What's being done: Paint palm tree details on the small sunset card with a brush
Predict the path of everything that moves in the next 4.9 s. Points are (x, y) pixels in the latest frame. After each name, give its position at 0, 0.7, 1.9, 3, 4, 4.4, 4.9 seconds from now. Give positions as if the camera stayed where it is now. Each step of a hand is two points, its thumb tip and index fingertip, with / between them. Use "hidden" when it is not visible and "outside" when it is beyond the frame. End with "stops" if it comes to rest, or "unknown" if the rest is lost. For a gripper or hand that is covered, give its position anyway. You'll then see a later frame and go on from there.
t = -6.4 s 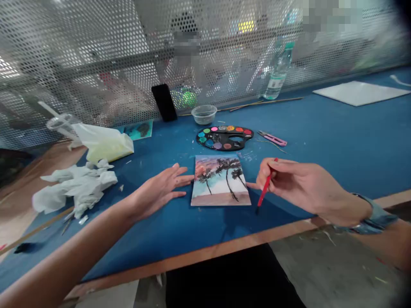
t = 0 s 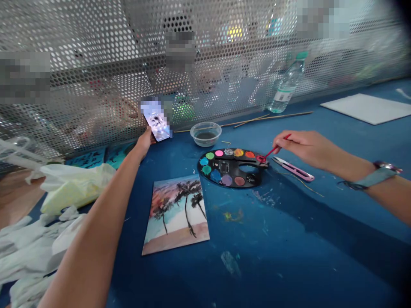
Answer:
red paintbrush: (271, 143) (257, 138) (245, 149) (281, 151) (238, 166) (184, 206) (175, 210)
left hand: (151, 123)/(157, 129) (153, 125)/(156, 130) (154, 125)/(157, 129) (152, 116)/(154, 120) (131, 213)/(138, 205) (155, 290)/(170, 256) (156, 296)/(174, 259)

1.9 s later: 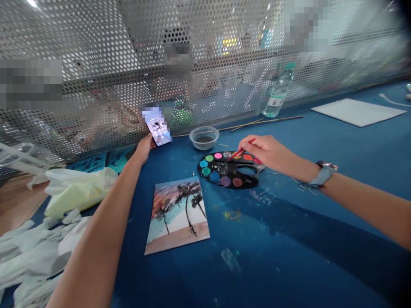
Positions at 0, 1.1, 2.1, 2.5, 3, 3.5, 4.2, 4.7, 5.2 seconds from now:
red paintbrush: (241, 151) (275, 153) (235, 167) (185, 205) (177, 209) (176, 219) (229, 176) (208, 175) (175, 206)
sunset palm tree painting card: (178, 214) (178, 214) (178, 214) (184, 213) (184, 212) stops
left hand: (154, 130)/(158, 134) (153, 122)/(155, 126) (134, 215)/(140, 206) (158, 287)/(172, 253) (160, 293)/(177, 256) (158, 290)/(173, 256) (99, 237)/(93, 222) (118, 230)/(116, 232) (147, 291)/(152, 282)
right hand: (242, 144)/(242, 154) (277, 144)/(274, 153) (237, 165)/(231, 167) (183, 206)/(179, 210) (181, 212)/(177, 215) (184, 210)/(179, 216) (232, 177)/(225, 178) (208, 173)/(205, 177) (179, 204)/(173, 206)

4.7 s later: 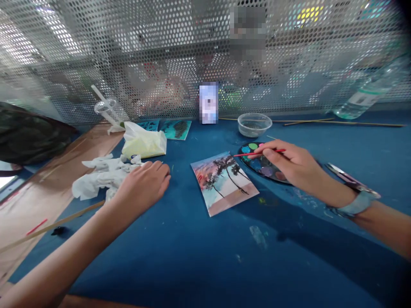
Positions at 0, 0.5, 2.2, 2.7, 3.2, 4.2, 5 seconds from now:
red paintbrush: (258, 153) (216, 172) (340, 148) (297, 152) (298, 130) (257, 119) (258, 108)
left hand: (168, 176)/(165, 178) (190, 220)/(192, 217) (212, 95)/(206, 94) (201, 109)/(202, 107) (153, 168)/(154, 163) (210, 117)/(207, 113) (208, 117)/(206, 114)
right hand: (262, 150)/(253, 155) (222, 171)/(213, 173) (353, 146)/(331, 152) (300, 144)/(290, 156) (299, 120)/(293, 134) (247, 120)/(247, 115) (251, 105)/(251, 100)

